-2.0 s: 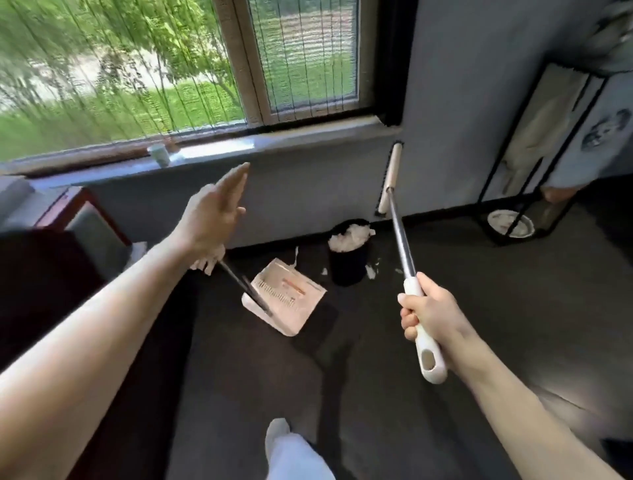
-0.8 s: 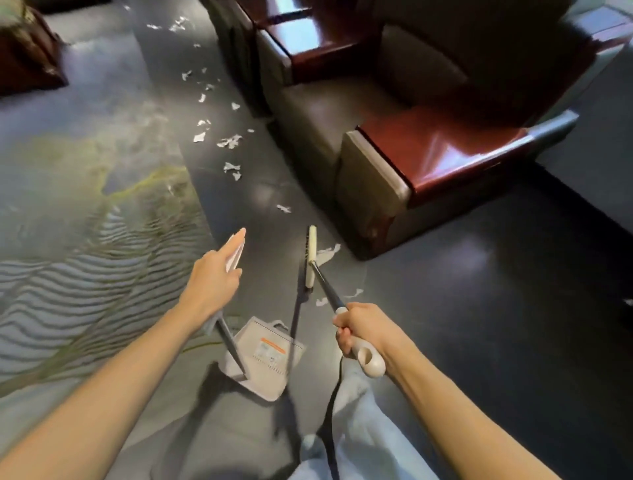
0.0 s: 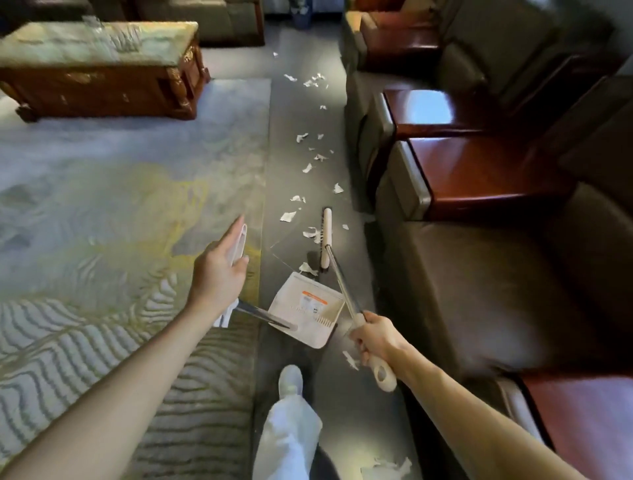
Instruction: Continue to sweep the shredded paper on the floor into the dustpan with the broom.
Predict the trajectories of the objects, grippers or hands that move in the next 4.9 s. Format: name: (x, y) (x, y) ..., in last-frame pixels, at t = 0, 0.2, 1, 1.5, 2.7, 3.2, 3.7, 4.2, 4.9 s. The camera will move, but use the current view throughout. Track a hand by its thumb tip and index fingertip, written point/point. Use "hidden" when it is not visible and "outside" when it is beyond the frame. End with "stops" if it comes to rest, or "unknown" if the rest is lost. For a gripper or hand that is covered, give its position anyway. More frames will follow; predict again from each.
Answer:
broom with white grip: (344, 289) (327, 194) (325, 25) (319, 1) outside outside outside outside outside
long-handled beige dustpan: (304, 310) (293, 204) (302, 39) (298, 3) outside outside outside outside outside
small white paper scrap: (275, 53) (275, 53) (275, 53) (275, 53) (275, 53) outside hidden hidden hidden
left hand: (242, 257)/(235, 215) (253, 166)/(250, 131) (278, 15)/outside outside outside outside outside outside outside
right hand: (347, 332)/(346, 322) (330, 224)/(328, 217) (329, 37)/(327, 40) (322, 9)/(322, 10) outside outside outside outside outside

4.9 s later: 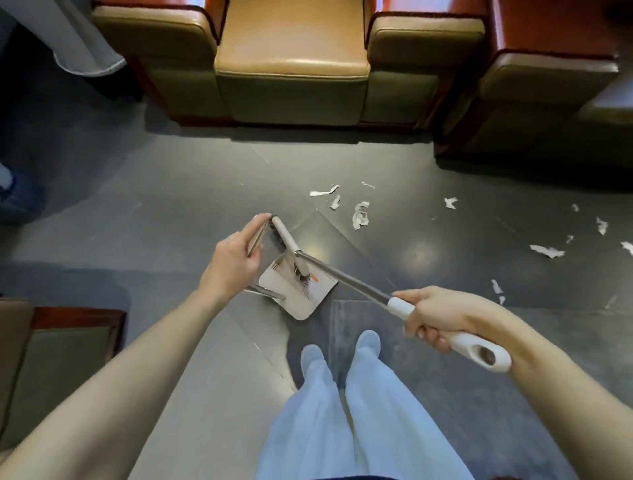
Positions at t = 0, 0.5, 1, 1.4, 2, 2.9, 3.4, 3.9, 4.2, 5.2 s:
broom with white grip: (358, 286) (410, 179) (363, 157) (302, 134) (315, 126) (515, 131) (504, 148) (438, 98) (397, 81) (355, 78)
long-handled beige dustpan: (296, 286) (317, 195) (300, 135) (273, 117) (285, 105) (458, 102) (498, 103) (410, 71) (350, 51) (306, 56)
crumpled white paper scrap: (360, 215) (360, 215) (354, 146) hidden hidden hidden hidden hidden hidden hidden
left hand: (256, 245)/(266, 210) (275, 151)/(287, 118) (271, 87)/(288, 62) (261, 66)/(280, 44) (273, 62)/(293, 40) (464, 59)/(492, 38) (514, 45)/(541, 26) (419, 21)/(447, 2) (347, 10)/outside (291, 15)/outside
right hand: (407, 331)/(383, 311) (427, 217)/(416, 217) (361, 185)/(361, 181) (310, 158)/(310, 157) (309, 146)/(311, 150) (503, 161)/(502, 156) (515, 174)/(510, 171) (429, 121)/(436, 125) (384, 103)/(379, 110) (352, 100)/(360, 101)

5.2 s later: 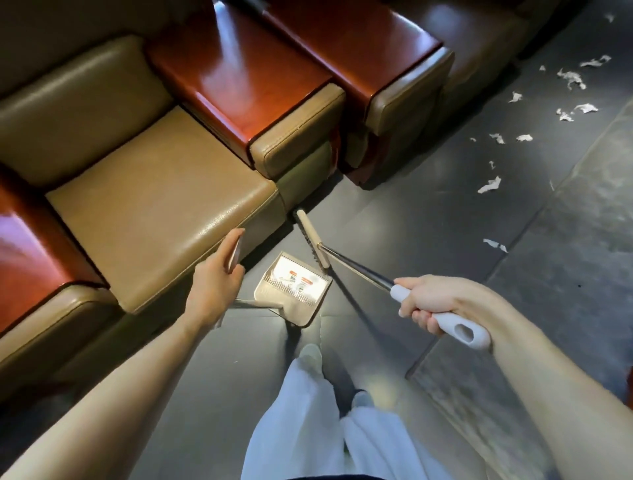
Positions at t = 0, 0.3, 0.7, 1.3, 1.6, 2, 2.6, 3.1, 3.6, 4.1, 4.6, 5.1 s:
broom with white grip: (366, 273) (346, 350) (251, 462) outside (300, 466) (495, 321) outside outside outside outside outside (630, 25)
long-handled beige dustpan: (292, 289) (277, 395) outside outside outside (418, 320) (571, 193) (590, 165) (617, 112) outside (622, 47) (612, 4)
left hand: (238, 264)/(236, 225) (207, 390)/(196, 351) outside outside outside/(130, 457) (378, 277)/(390, 241) (562, 151)/(575, 132) (579, 116)/(596, 96) (598, 80)/(616, 53) (623, 42)/(631, 18) (596, 4)/outside outside
right hand: (405, 310)/(388, 288) (385, 385)/(364, 360) outside outside outside/(334, 458) (522, 377)/(511, 337) outside/(627, 243) outside outside outside outside outside

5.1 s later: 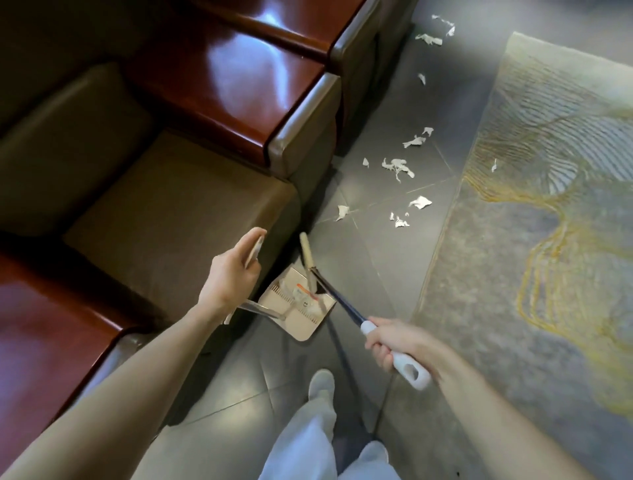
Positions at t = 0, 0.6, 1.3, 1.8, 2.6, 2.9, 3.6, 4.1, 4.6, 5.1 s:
broom with white grip: (344, 303) (401, 204) (422, 159) (489, 126) (479, 140) (505, 88) (504, 60) (504, 74) (468, 63) (425, 70)
long-handled beige dustpan: (296, 303) (325, 229) (361, 159) (406, 132) (422, 114) (429, 97) (463, 59) (454, 68) (416, 82) (401, 78)
flat white paper scrap: (420, 202) (420, 202) (420, 202) (456, 113) hidden hidden hidden hidden hidden hidden
twisted white paper scrap: (417, 140) (417, 140) (417, 140) (417, 140) (417, 140) (417, 140) (475, 46) hidden hidden hidden
left hand: (255, 260)/(263, 227) (280, 188)/(282, 157) (329, 123)/(339, 96) (395, 101)/(407, 80) (415, 80)/(426, 54) (409, 66)/(420, 37) (431, 41)/(437, 14) (430, 43)/(435, 16) (390, 62)/(392, 37) (372, 56)/(374, 28)
right hand: (371, 348)/(359, 317) (426, 236)/(419, 219) (464, 175)/(446, 162) (506, 161)/(497, 151) (515, 173)/(498, 164) (529, 122)/(519, 110) (527, 79)/(524, 76) (553, 85)/(528, 82) (487, 86)/(491, 74) (434, 91)/(446, 79)

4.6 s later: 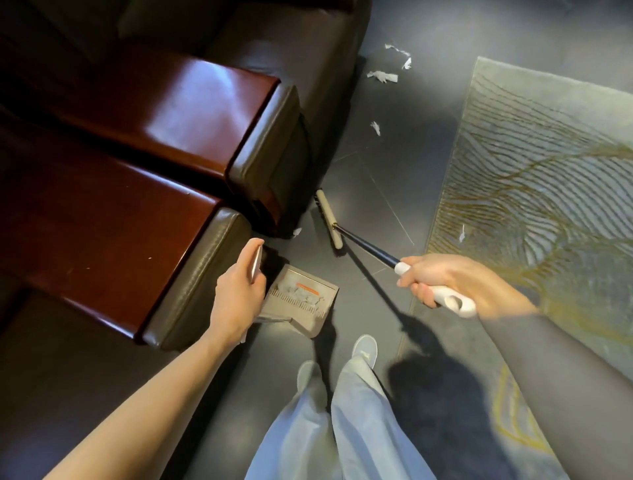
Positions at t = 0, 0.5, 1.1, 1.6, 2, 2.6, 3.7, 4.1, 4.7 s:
broom with white grip: (374, 250) (312, 272) (350, 229) (308, 286) (355, 281) (525, 230) (554, 175) (511, 163) (481, 90)
long-handled beige dustpan: (298, 300) (277, 293) (262, 287) (262, 285) (268, 289) (419, 227) (477, 172) (449, 147) (433, 101)
thin white paper sliver: (462, 233) (462, 233) (462, 233) (462, 233) (462, 233) hidden hidden (483, 149) hidden
left hand: (259, 272)/(257, 236) (233, 263)/(231, 225) (219, 262)/(218, 225) (220, 251)/(219, 215) (231, 256)/(233, 219) (393, 188)/(407, 158) (466, 130)/(486, 100) (440, 107)/(456, 85) (415, 61)/(429, 39)
right hand: (401, 288)/(404, 274) (328, 299)/(337, 297) (380, 252)/(373, 248) (345, 327)/(340, 325) (405, 313)/(386, 298) (540, 271)/(540, 257) (603, 206)/(574, 187) (525, 185)/(509, 184) (513, 94)/(496, 108)

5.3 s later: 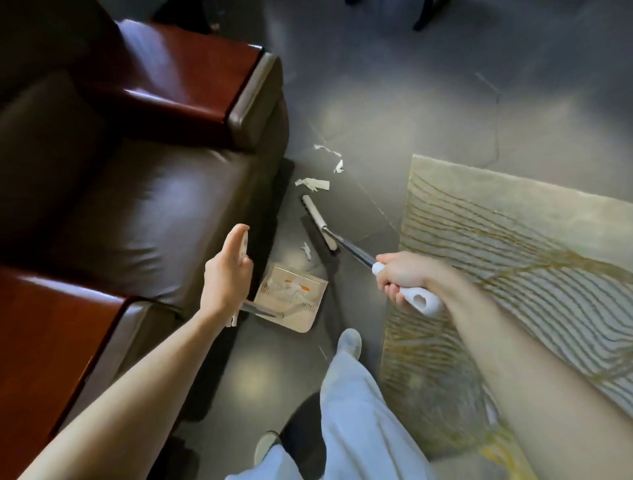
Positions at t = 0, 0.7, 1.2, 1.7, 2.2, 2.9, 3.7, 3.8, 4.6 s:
broom with white grip: (358, 253) (393, 168) (372, 78) (359, 82) (388, 12) outside outside outside outside
long-handled beige dustpan: (289, 298) (330, 204) (326, 116) (324, 77) (350, 33) outside outside outside outside
twisted white paper strip: (332, 156) (332, 156) (350, 77) hidden hidden hidden hidden hidden hidden
left hand: (242, 255)/(244, 223) (279, 165)/(275, 140) (283, 87)/(283, 64) (296, 55)/(298, 35) (315, 12)/outside outside outside outside outside
right hand: (382, 282)/(373, 255) (428, 187)/(407, 175) (390, 96)/(382, 92) (391, 94)/(379, 96) (418, 9)/(404, 26) outside outside outside outside

